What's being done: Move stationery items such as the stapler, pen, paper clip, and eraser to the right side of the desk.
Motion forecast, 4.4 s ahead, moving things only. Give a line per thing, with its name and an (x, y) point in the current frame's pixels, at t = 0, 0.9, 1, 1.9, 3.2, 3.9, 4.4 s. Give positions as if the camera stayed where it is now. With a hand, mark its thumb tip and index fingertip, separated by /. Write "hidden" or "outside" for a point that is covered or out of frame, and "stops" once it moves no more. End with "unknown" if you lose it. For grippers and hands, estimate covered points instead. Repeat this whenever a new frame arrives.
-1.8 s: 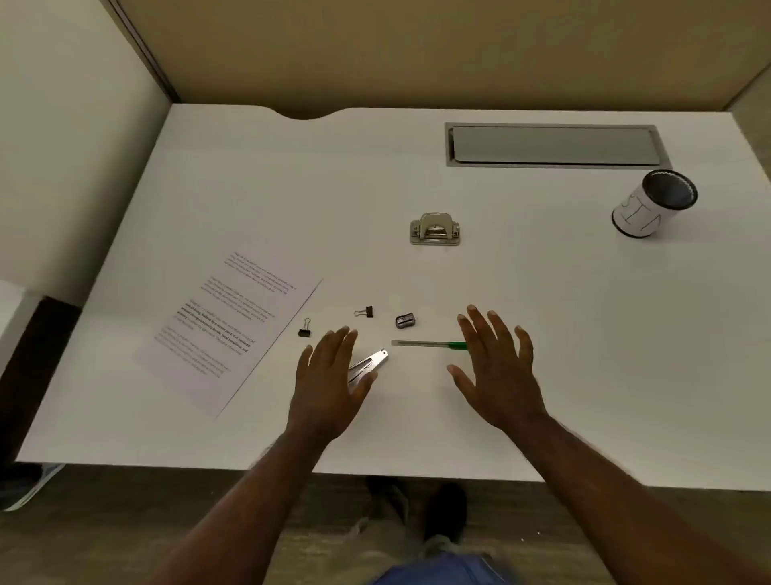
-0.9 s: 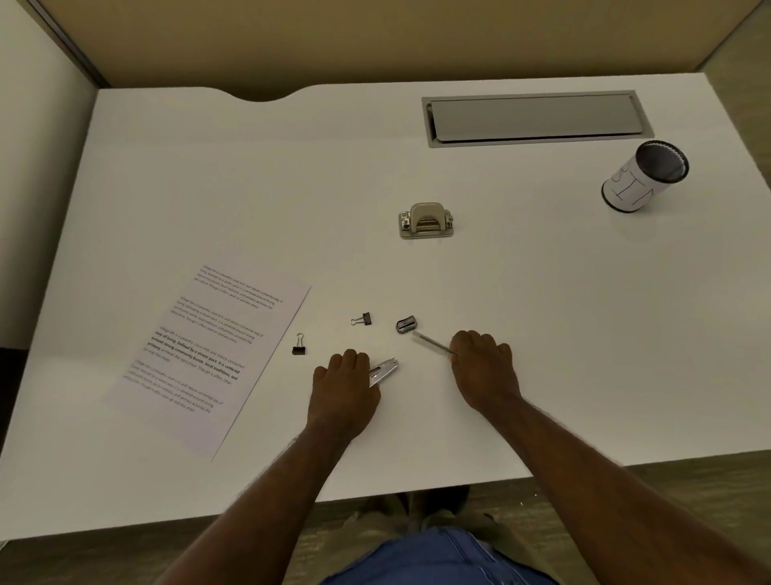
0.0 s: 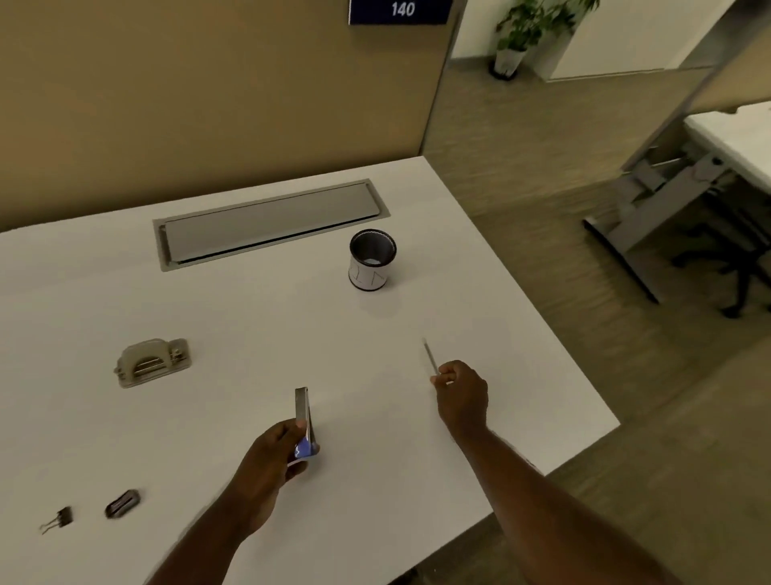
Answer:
silver and blue stapler: (304, 422) (420, 354) (420, 356) (485, 314) hidden hidden (489, 322)
pen with green cap: (435, 367) (508, 322) stops
black binder clip: outside outside outside outside outside (48, 551) (64, 526)
small dark pencil sharpener: (123, 504) (123, 504) (123, 504) (123, 504) (123, 504) (160, 484) (230, 478)
left hand: (303, 423)/(312, 431) (423, 351)/(426, 365) (425, 352)/(428, 365) (351, 402)/(349, 387) outside (49, 552)/(43, 526) (69, 537)/(63, 529)
right hand: (437, 381)/(439, 375) (506, 322)/(510, 317) (482, 321)/(484, 320) (487, 326)/(499, 318) (134, 519)/(106, 494) (163, 500)/(137, 494) (236, 484)/(218, 478)

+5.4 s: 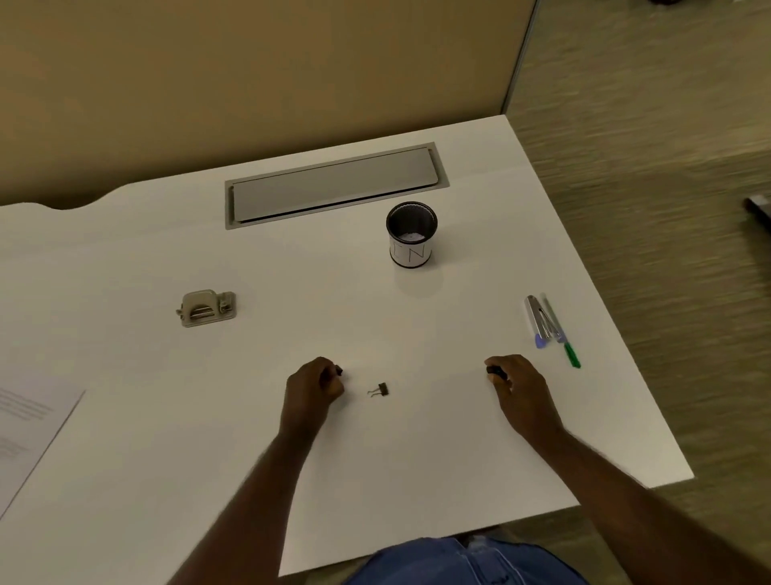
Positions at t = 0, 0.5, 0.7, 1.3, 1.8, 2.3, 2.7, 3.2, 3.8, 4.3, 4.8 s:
black binder clip: (339, 372) (397, 387) (397, 387) (386, 374) (419, 379) (442, 364) (452, 356) (504, 339) (563, 319) stops
black binder clip: (381, 390) (381, 390) (381, 390) (381, 390) (424, 381) (456, 358) (465, 352) hidden hidden (574, 337) (574, 337)
small dark pencil sharpener: (496, 372) (476, 375) (467, 379) (469, 389) (488, 384) (572, 317) (558, 305) stops
left hand: (333, 389)/(335, 384) (354, 401)/(353, 394) (385, 402)/(376, 379) (389, 379)/(391, 377) (429, 386)/(422, 378) (467, 361)/(465, 357) (478, 351)/(485, 348) (575, 321)/(576, 311) (504, 338)/(495, 325) (439, 350)/(432, 332) (268, 428)/(271, 405)
right hand: (496, 376)/(489, 364) (473, 378)/(464, 365) (465, 382)/(456, 372) (469, 389)/(460, 380) (486, 383)/(479, 372) (577, 319)/(578, 313) (577, 301)/(573, 300) (558, 312)/(544, 313) (583, 331)/(572, 324) (593, 334)/(590, 314) (387, 391)/(382, 363)

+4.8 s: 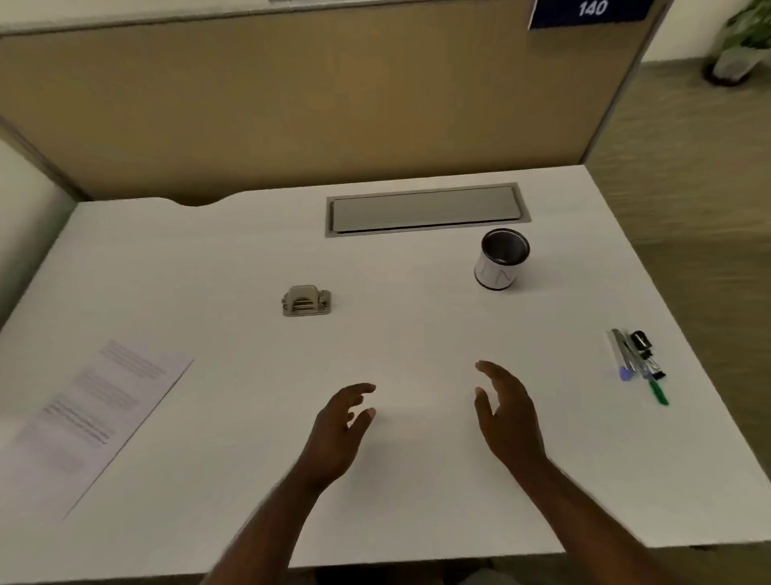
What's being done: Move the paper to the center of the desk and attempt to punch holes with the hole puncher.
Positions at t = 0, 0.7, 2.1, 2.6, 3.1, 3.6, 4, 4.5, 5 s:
printed sheet of paper: (90, 416) (90, 416) (118, 416) (123, 413) (146, 409) (197, 401) (290, 378) (307, 365) (305, 362)
left hand: (371, 409)/(374, 388) (141, 467)/(132, 446) (36, 473)/outside (37, 473)/outside outside (90, 415)/(108, 417) (199, 367)/(205, 373) (224, 357)/(226, 362) (226, 351)/(229, 357)
right hand: (481, 391)/(477, 365) (224, 418)/(214, 395) (117, 385)/(162, 351) (142, 348)/(159, 351) (182, 356)/(185, 368) (253, 381)/(250, 394) (353, 375)/(341, 394) (369, 357)/(360, 374) (368, 355)/(358, 370)

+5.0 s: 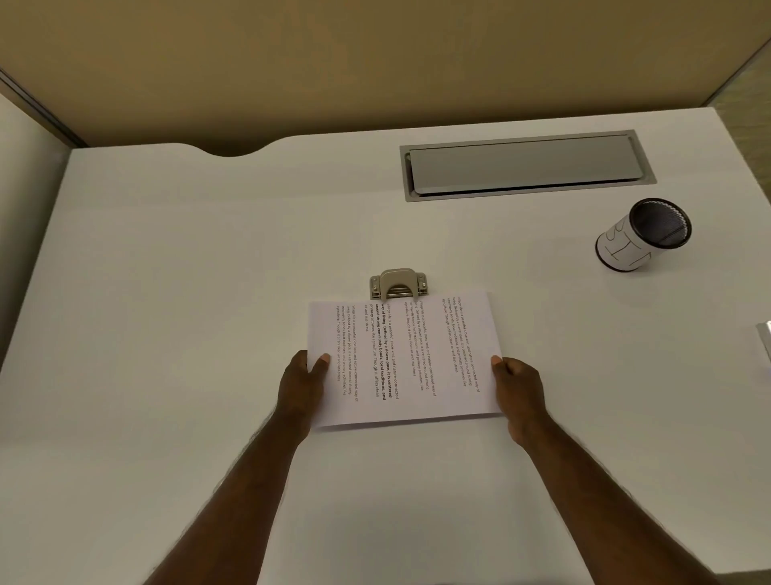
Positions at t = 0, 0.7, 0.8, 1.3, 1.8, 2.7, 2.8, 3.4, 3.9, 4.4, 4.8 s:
left hand: (323, 354)/(323, 358) (326, 346)/(325, 351) (326, 345)/(325, 350) (323, 347)/(324, 351) (315, 343)/(316, 348) (321, 338)/(299, 325) (320, 341)/(289, 321) (359, 357)/(331, 318) stops
right hand: (498, 359)/(497, 381) (496, 349)/(496, 370) (496, 349)/(493, 370) (496, 350)/(489, 369) (489, 348)/(481, 365) (502, 342)/(505, 361) (509, 341)/(516, 361) (358, 239)/(377, 230) (354, 248)/(372, 219) (364, 229)/(382, 216) (454, 363)/(514, 359)

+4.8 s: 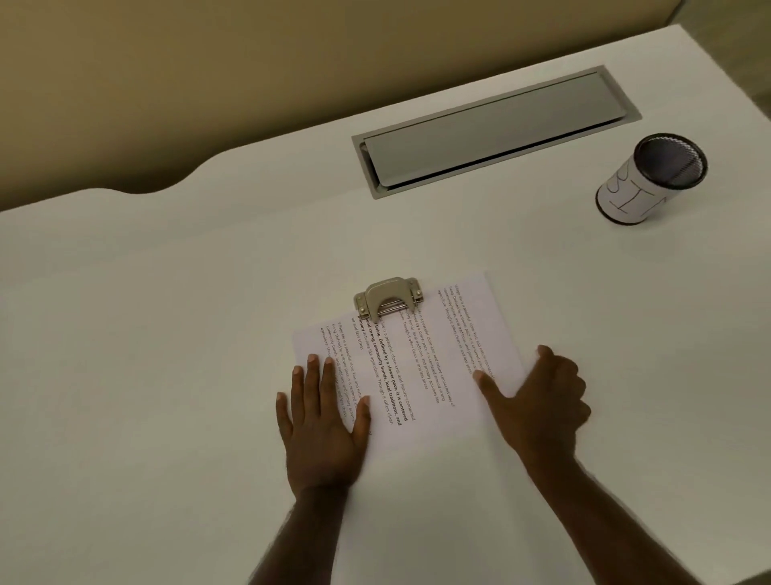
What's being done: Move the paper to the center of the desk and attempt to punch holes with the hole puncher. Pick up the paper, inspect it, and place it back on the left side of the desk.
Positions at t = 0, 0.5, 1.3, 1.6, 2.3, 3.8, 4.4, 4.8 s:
printed sheet of paper: (407, 367) (403, 361) (416, 366) (413, 371) (430, 434) (454, 402) (440, 438) (441, 445)
left hand: (361, 398)/(324, 359) (363, 401)/(324, 361) (362, 400)/(322, 362) (320, 425)/(269, 409) (333, 495)/(338, 493) (352, 459)/(357, 428) (348, 516)/(361, 498) (339, 521)/(356, 509)
right hand: (477, 377)/(543, 355) (452, 388)/(516, 370) (510, 387)/(508, 394) (512, 387)/(509, 392) (554, 449)/(542, 454) (574, 433)/(558, 414) (557, 453)/(535, 432) (557, 452)/(535, 426)

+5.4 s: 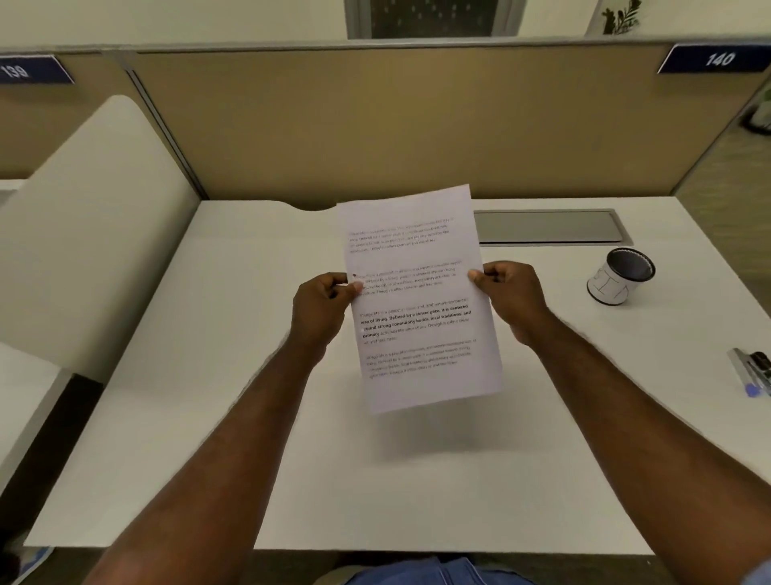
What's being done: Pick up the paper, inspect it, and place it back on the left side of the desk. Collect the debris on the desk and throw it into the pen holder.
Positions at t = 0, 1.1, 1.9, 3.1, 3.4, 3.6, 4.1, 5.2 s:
printed sheet of paper: (419, 299) (234, 380) (209, 389) stops
tiny paper scraps: hidden hidden hidden hidden (431, 388) (431, 388) hidden (462, 386)
left hand: (359, 282)/(360, 280) (189, 357)/(192, 361) (228, 359)/(207, 346) (426, 422)/(391, 376) (422, 434)/(389, 384) (423, 435)/(389, 385) (404, 444)/(388, 391) (393, 420)/(391, 392)
right hand: (471, 273)/(471, 280) (282, 362)/(287, 366) (324, 371)/(329, 374) (448, 387)/(430, 373) (471, 383)/(458, 367) (455, 392)/(444, 381) (435, 397)/(426, 382) (462, 390)/(464, 383)

